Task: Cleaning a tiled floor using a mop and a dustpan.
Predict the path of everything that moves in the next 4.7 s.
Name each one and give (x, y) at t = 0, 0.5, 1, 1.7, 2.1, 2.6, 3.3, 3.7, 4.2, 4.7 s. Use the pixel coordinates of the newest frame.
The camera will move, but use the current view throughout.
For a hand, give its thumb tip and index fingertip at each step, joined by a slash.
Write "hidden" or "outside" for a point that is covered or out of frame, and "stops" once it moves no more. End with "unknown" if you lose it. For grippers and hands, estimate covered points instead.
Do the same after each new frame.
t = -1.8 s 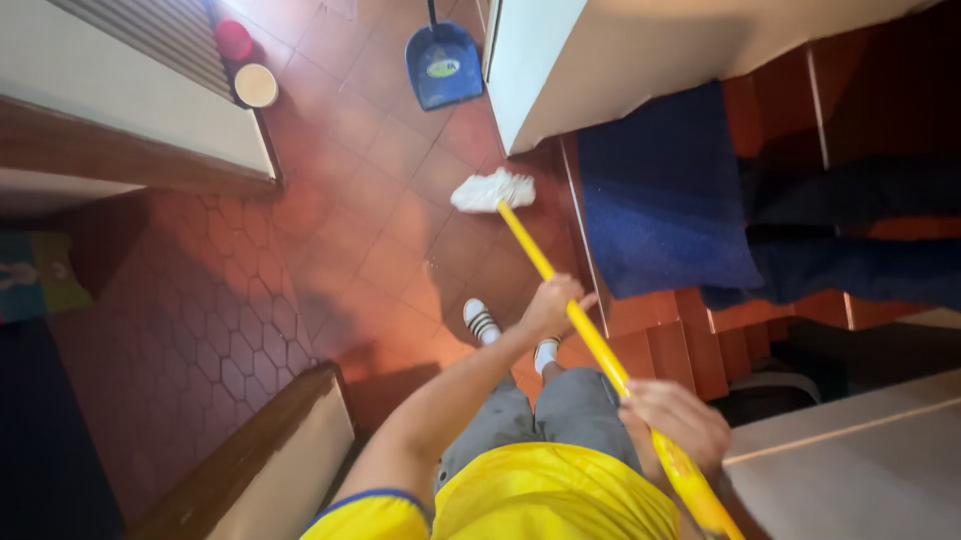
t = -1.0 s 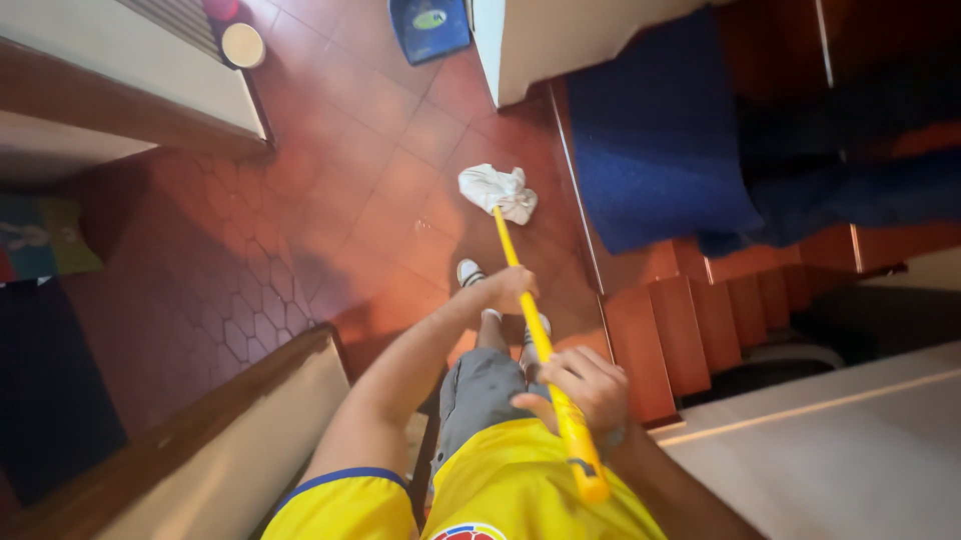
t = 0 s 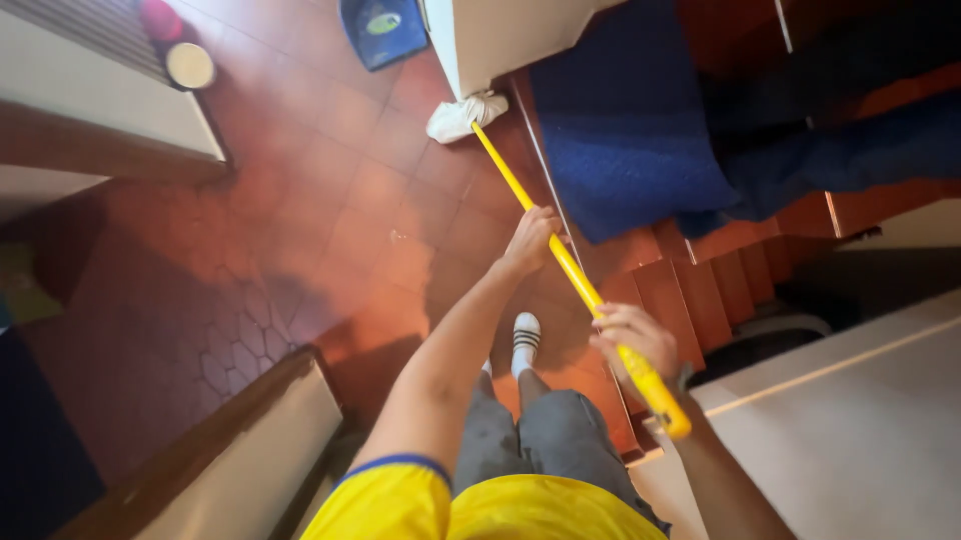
yellow-handled mop with white cloth head: (557, 247) (562, 231) (551, 235) (533, 225) (547, 242) (533, 252) (559, 392) (589, 426) outside outside
left hand: (570, 236)/(553, 237) (579, 227)/(565, 229) (558, 227)/(560, 229) (542, 226)/(542, 220) (545, 250)/(549, 247) (552, 238)/(539, 233) (549, 391)/(550, 388) (584, 399)/(579, 399) (588, 512)/(593, 508) outside
right hand: (592, 341)/(599, 338) (609, 326)/(617, 323) (587, 322)/(596, 322) (558, 320)/(566, 311) (570, 315)/(577, 313) (549, 332)/(554, 336) (575, 496)/(586, 502) outside outside outside

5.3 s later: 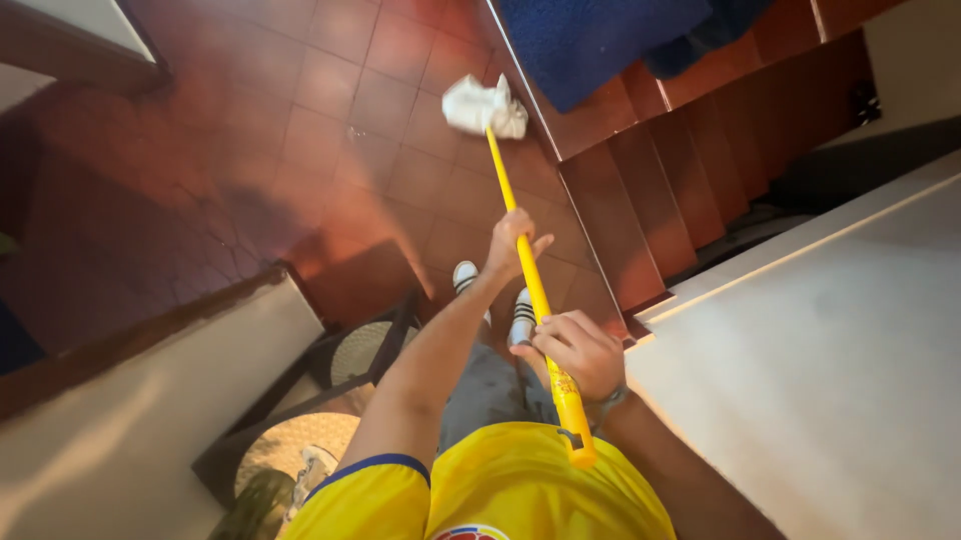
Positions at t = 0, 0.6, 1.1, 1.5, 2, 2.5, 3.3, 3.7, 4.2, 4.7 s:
yellow-handled mop with white cloth head: (526, 255) (451, 248) (395, 153) (337, 43) outside outside outside outside outside (14, 99)
left hand: (549, 237)/(526, 238) (465, 259)/(459, 254) (449, 183)/(438, 176) (373, 57)/(379, 77) outside outside (313, 7)/(325, 20) outside outside (112, 122)/(119, 126)
right hand: (519, 348)/(539, 339) (388, 331)/(430, 298) (367, 168)/(412, 157) outside outside outside outside outside outside outside

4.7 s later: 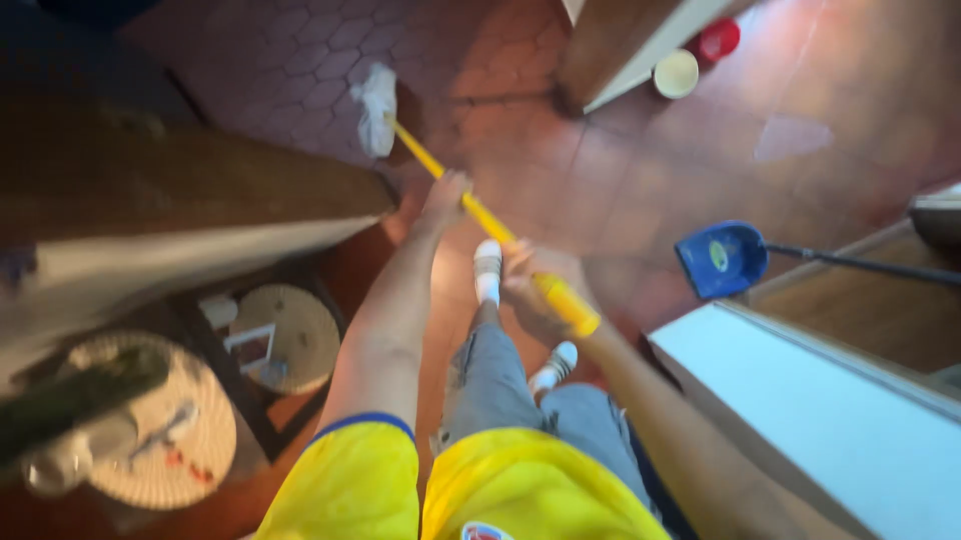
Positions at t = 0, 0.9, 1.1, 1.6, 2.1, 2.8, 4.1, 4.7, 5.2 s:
yellow-handled mop with white cloth head: (473, 206) (477, 122) (409, 86) (499, 153) (547, 151) (466, 40) (412, 60) (436, 90) (437, 59)
left hand: (475, 194)/(472, 197) (476, 143)/(474, 142) (413, 107)/(416, 103) (505, 178)/(501, 176) (548, 182)/(547, 181) (489, 70)/(478, 66) (436, 110)/(437, 101) (450, 142)/(447, 134) (456, 97)/(442, 84)
right hand: (506, 283)/(521, 282) (571, 152)/(570, 181) (479, 104)/(482, 125) (534, 156)/(543, 172) (616, 198)/(615, 208) (449, 85)/(461, 88) (290, 104)/(328, 113) (344, 130)/(369, 125) (448, 121)/(455, 137)

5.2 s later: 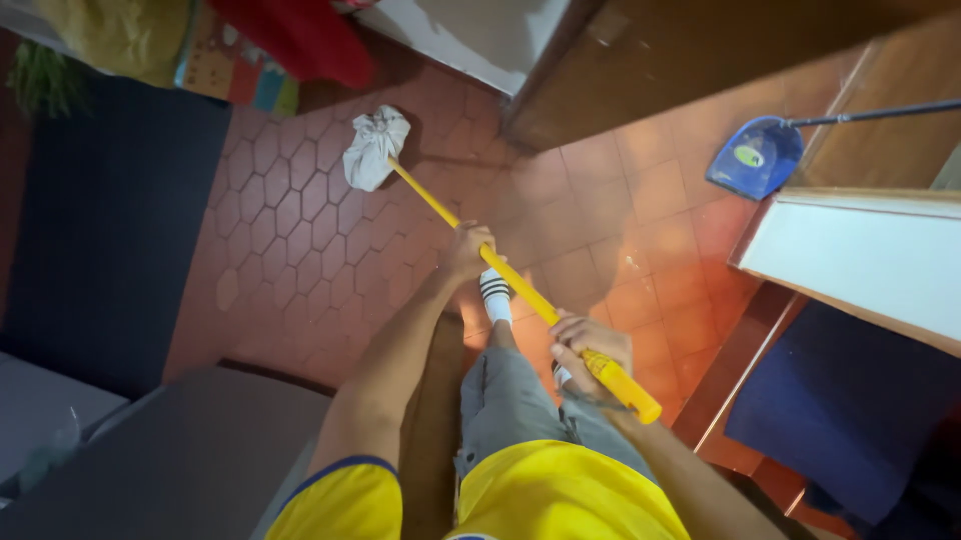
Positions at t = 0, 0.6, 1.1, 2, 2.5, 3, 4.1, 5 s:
yellow-handled mop with white cloth head: (493, 260) (638, 300) (643, 289) (778, 355) (652, 243) (610, 224) (650, 268) (663, 337)
blue dustpan with long black handle: (752, 156) (752, 156) (752, 156) (752, 156) (752, 156) (853, 49) (876, 179) (862, 335)
left hand: (504, 254)/(488, 250) (623, 295)/(621, 294) (624, 274)/(611, 278) (729, 349)/(725, 346) (674, 221)/(664, 228) (628, 218)/(621, 223) (673, 260)/(663, 263) (684, 340)/(677, 340)
right hand: (558, 347)/(572, 358) (712, 396)/(727, 411) (750, 379)/(751, 381) (894, 454)/(896, 456) outside outside outside (933, 377)/(960, 390)

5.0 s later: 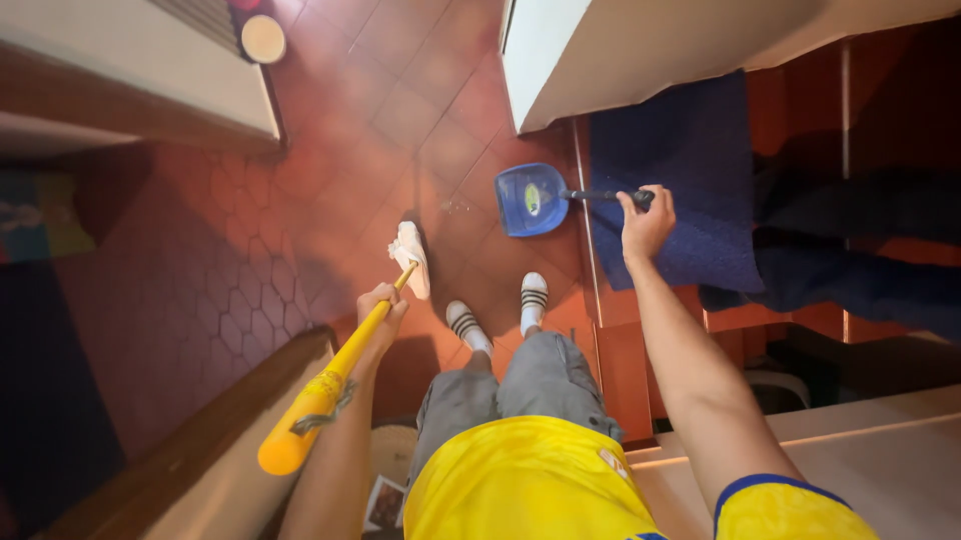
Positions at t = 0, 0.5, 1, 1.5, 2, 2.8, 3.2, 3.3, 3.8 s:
yellow-handled mop with white cloth head: (377, 315) (404, 340) (444, 334) (475, 318) (613, 328) (646, 335) (565, 337) (592, 339) (566, 321)
blue dustpan with long black handle: (533, 199) (545, 194) (552, 208) stops
left hand: (404, 303)/(392, 309) (425, 327)/(415, 331) (443, 314)/(437, 322) (471, 310)/(469, 311) (607, 329)/(600, 324) (638, 338)/(630, 335) (562, 339)/(558, 337) (586, 337)/(581, 336) (562, 325)/(558, 320)
right hand: (617, 194)/(639, 191) (625, 195)/(653, 189) (566, 336)/(575, 286) (530, 358)/(543, 373) (709, 401)/(705, 423) (763, 417)/(746, 440) (669, 382)/(666, 408) (697, 391)/(689, 408) (676, 378)/(667, 385)

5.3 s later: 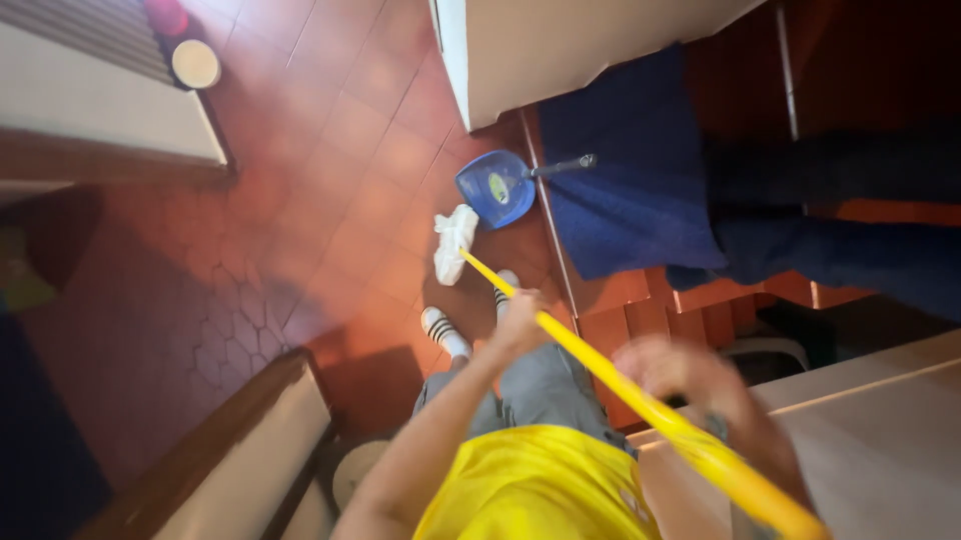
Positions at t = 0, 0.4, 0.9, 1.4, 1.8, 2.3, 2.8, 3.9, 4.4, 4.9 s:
yellow-handled mop with white cloth head: (548, 324) (452, 314) (393, 326) (387, 336) (401, 350) (423, 380) (436, 394) (568, 337) (590, 372) (543, 398)
blue dustpan with long black handle: (497, 187) (493, 180) (494, 214) (505, 278) (517, 287) (563, 340) (554, 319) (560, 307) stops
left hand: (555, 328)/(550, 320) (460, 307)/(451, 308) (407, 322)/(395, 325) (401, 326)/(391, 331) (416, 346)/(406, 350) (439, 369)/(431, 378) (455, 386)/(447, 389) (557, 319)/(551, 316) (567, 350)/(564, 346) (531, 377)/(525, 370)
right hand: (668, 353)/(647, 350) (563, 168)/(568, 130) (563, 247)/(575, 235) (636, 321)/(644, 314) (673, 360)/(678, 359) (618, 355)/(631, 348) (616, 344)/(632, 329) (637, 481)/(647, 490) (664, 532)/(665, 537) outside

